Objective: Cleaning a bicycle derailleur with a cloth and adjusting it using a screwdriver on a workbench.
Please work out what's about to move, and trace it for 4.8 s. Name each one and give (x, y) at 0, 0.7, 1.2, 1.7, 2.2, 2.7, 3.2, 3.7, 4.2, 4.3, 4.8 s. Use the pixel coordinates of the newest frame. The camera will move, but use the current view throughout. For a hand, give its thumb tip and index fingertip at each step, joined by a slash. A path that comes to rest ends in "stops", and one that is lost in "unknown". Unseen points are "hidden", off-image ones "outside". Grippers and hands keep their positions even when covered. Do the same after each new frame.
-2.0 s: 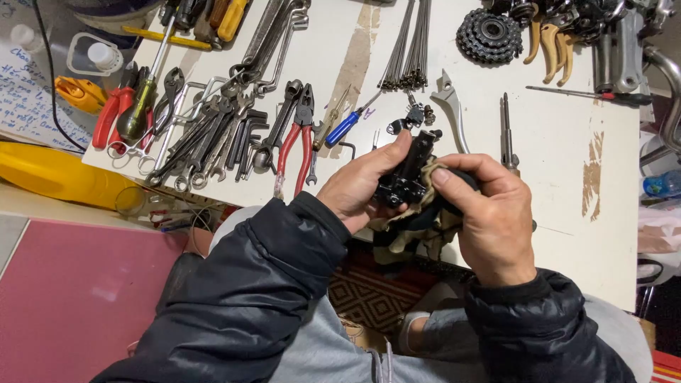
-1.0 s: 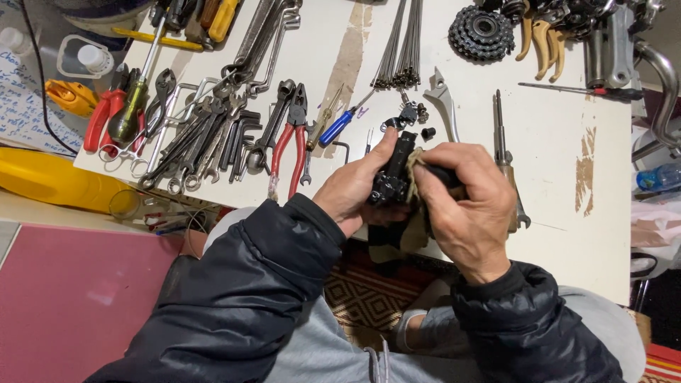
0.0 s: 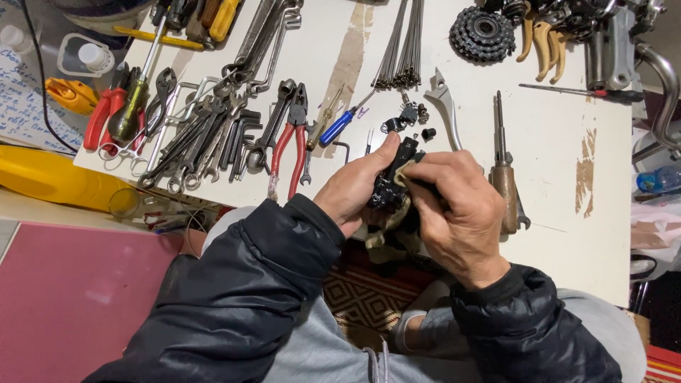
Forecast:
black metal brake master cylinder: (393, 177) (407, 186) (408, 174) (415, 191) (416, 208) (420, 195) (410, 184) (404, 173) stops
tan and black camouflage cloth: (400, 218) (417, 211) (428, 215) (441, 224) (442, 232) (446, 226) (448, 208) (416, 212) (405, 215) stops
left hand: (396, 133)/(421, 163) (419, 142)/(427, 161) (426, 179)/(426, 160) (437, 191)/(432, 171) (441, 193)/(447, 209) (441, 202)/(435, 184) (414, 146)/(444, 175) (403, 140)/(429, 150) (402, 141)/(417, 127) (402, 145)/(417, 130) (403, 149)/(413, 132)
right hand: (410, 177)/(405, 172) (447, 148)/(447, 137) (440, 169)/(430, 156) (448, 179)/(442, 176) (458, 188)/(451, 181) (444, 183)/(441, 188) (482, 158)/(482, 148) (427, 177)/(430, 167) (419, 178)/(415, 169) (424, 185)/(414, 176) (424, 182)/(418, 174)

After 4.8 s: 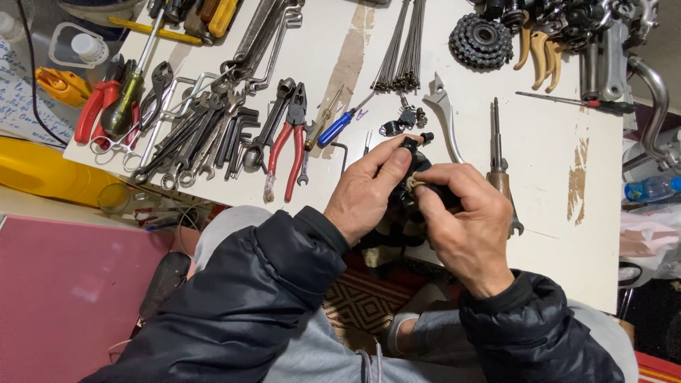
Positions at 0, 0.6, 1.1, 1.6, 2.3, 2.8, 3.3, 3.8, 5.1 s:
black metal brake master cylinder: (408, 172) (407, 172) (390, 167) (393, 170) (403, 172) (404, 172) (397, 179) (405, 173) (414, 180)
tan and black camouflage cloth: (402, 221) (419, 214) (417, 213) (402, 221) (401, 227) (399, 228) (396, 231) (397, 229) (422, 241)
left hand: (405, 153)/(414, 136) (401, 146)/(412, 136) (387, 129)/(406, 148) (379, 141)/(393, 152) (396, 146)/(402, 155) (398, 148)/(404, 156) (388, 149)/(395, 157) (398, 151)/(403, 159) (430, 209)/(406, 157)
right hand: (425, 185)/(419, 178) (443, 178)/(441, 166) (444, 171)/(448, 158) (409, 187)/(409, 176) (409, 189)/(407, 182) (412, 190)/(408, 185) (407, 199)/(403, 193) (408, 201)/(412, 186) (431, 202)/(436, 199)

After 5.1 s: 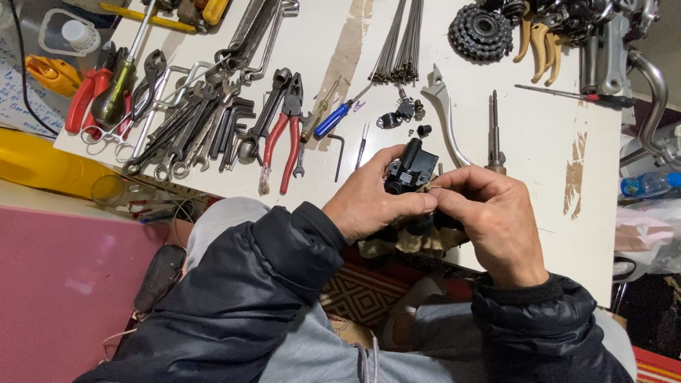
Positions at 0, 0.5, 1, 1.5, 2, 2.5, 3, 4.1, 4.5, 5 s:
black metal brake master cylinder: (411, 170) (415, 173) (414, 179) (417, 182) (397, 171) (394, 170) (388, 153) (404, 151) (404, 171) (388, 162)
tan and black camouflage cloth: (417, 232) (434, 219) (438, 218) (440, 212) (440, 182) (418, 199) (406, 203) (414, 207) (415, 200) (445, 195)
left hand: (426, 199)/(403, 147) (435, 205)/(417, 150) (432, 210)/(417, 151) (434, 211)/(421, 153) (386, 145)/(401, 143) (388, 142)/(408, 148) (393, 144)/(400, 133) (399, 133)/(405, 113) (406, 143)/(417, 131) (379, 131)/(396, 131)
right hand: (427, 192)/(432, 189) (436, 173)/(440, 167) (435, 167)/(439, 163) (449, 155)/(449, 153) (513, 141)/(516, 142) (425, 169)/(428, 148) (415, 181)/(412, 173) (443, 169)/(450, 154) (426, 160)/(431, 147) (488, 158)/(492, 147)

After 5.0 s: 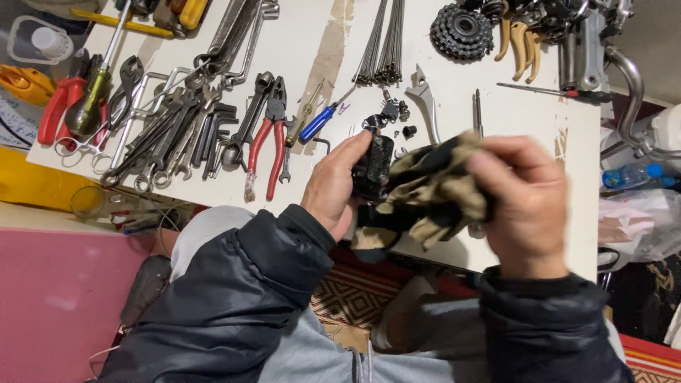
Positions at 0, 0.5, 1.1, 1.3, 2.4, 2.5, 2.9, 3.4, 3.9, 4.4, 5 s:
black metal brake master cylinder: (373, 165) (368, 161) (370, 167) (383, 173) (385, 181) (387, 184) (384, 184) (380, 162) (379, 165) (389, 174) (391, 175)
tan and black camouflage cloth: (431, 197) (489, 181) (559, 163) (464, 184) (420, 182) (422, 181) (414, 182) (412, 175) (416, 177) (419, 178) (426, 170)
left hand: (363, 134)/(381, 133) (362, 131)/(373, 140) (367, 132)/(381, 145) (375, 138)/(398, 153) (391, 148)/(409, 155) (392, 150)/(412, 159) (400, 139)/(405, 145) (366, 134)/(384, 140) (379, 136)/(380, 130) (390, 143)/(384, 126) (392, 150)/(387, 131)

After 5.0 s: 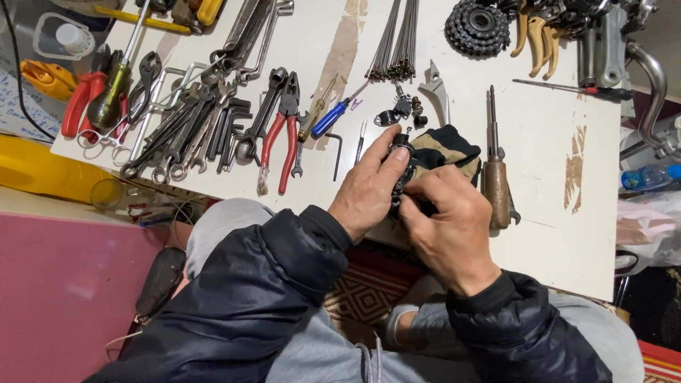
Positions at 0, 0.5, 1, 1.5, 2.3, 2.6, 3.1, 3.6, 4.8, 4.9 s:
black metal brake master cylinder: (401, 170) (392, 166) (400, 169) (404, 191) (413, 188) (400, 182) (387, 182) (410, 183) (420, 170) (416, 168)
tan and black camouflage cloth: (436, 165) (436, 164) (437, 169) (446, 211) (437, 204) (446, 195) (442, 209) (434, 221) (435, 235) (442, 227)
left hand: (403, 144)/(398, 125) (388, 139)/(383, 120) (405, 144)/(389, 110) (412, 152)/(425, 152) (430, 182)/(432, 177) (404, 149)/(417, 162) (422, 166)/(420, 178) (434, 174)/(434, 183) (437, 177)/(441, 172) (431, 171)/(431, 170)
right hand: (405, 194)/(405, 190) (410, 196)/(407, 186) (428, 199)/(417, 186) (479, 191)/(475, 172) (425, 217)/(433, 183) (457, 197)/(460, 183) (457, 211)/(472, 192) (429, 195)/(425, 181) (440, 197)/(448, 187) (437, 201)/(446, 180)

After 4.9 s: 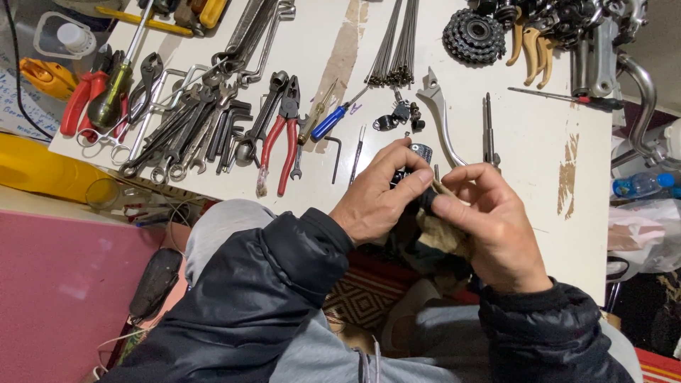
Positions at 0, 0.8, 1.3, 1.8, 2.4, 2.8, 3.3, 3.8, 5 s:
black metal brake master cylinder: (414, 170) (413, 176) (403, 182) (395, 185) (392, 187) (393, 188) (398, 183) (396, 183) (386, 188)
tan and black camouflage cloth: (438, 229) (415, 237) (422, 238) (417, 233) (409, 226) (408, 227) stops
left hand: (429, 173)/(429, 173) (418, 173)/(418, 176) (403, 180)/(402, 182) (393, 186)/(385, 190) (377, 202)/(373, 202) (382, 200)/(376, 205) (380, 197)/(377, 206) (396, 186)/(382, 210) (377, 198)/(371, 213)
right hand: (434, 203)/(443, 183) (420, 197)/(418, 197) (411, 205)/(413, 202) (402, 207)/(404, 207) (402, 204)/(405, 205) (406, 210)/(410, 211) (402, 203)/(409, 197) (399, 201)/(407, 182) (410, 206)/(401, 180)

